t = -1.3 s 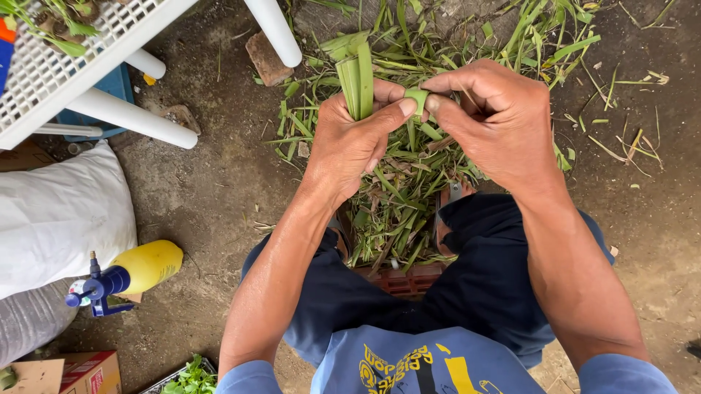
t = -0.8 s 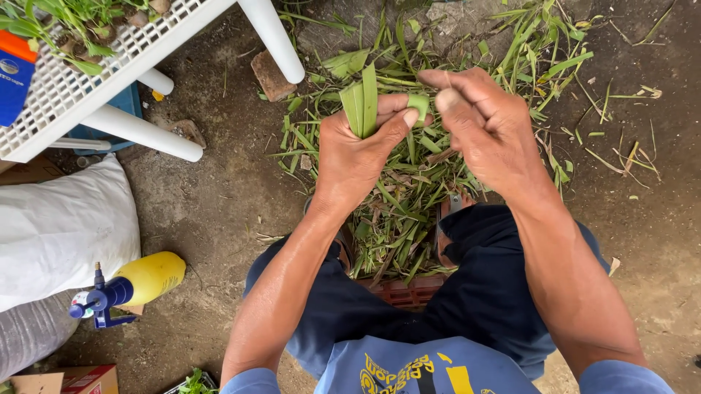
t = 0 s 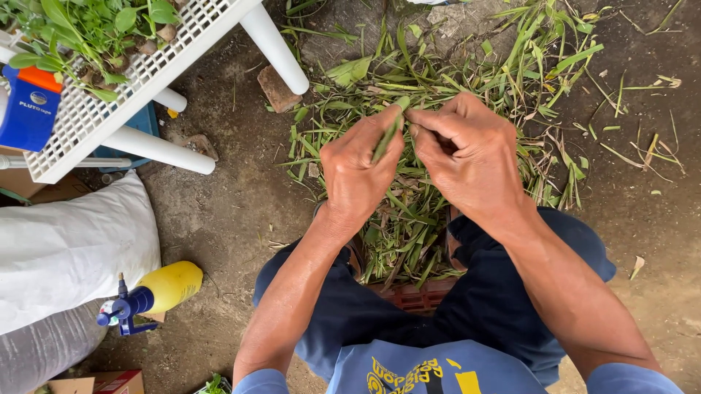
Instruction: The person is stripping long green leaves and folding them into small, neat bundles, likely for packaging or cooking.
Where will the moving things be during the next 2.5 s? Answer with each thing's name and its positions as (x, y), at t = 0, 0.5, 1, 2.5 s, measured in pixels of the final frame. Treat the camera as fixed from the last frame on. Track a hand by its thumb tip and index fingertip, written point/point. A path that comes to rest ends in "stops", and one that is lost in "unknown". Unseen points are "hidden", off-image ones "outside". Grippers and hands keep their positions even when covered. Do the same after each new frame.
bunch of green leaf strips: (387, 137) (354, 108) (369, 121) (219, 51)
small rolled green leaf: (402, 105) (406, 95) (427, 129) (268, 19)
left hand: (395, 127)/(407, 117) (398, 115)/(399, 97) (414, 144)/(417, 132) (266, 42)/(260, 28)
right hand: (417, 130)/(409, 113) (431, 108)/(420, 102) (445, 127)/(437, 126) (460, 65)/(458, 66)

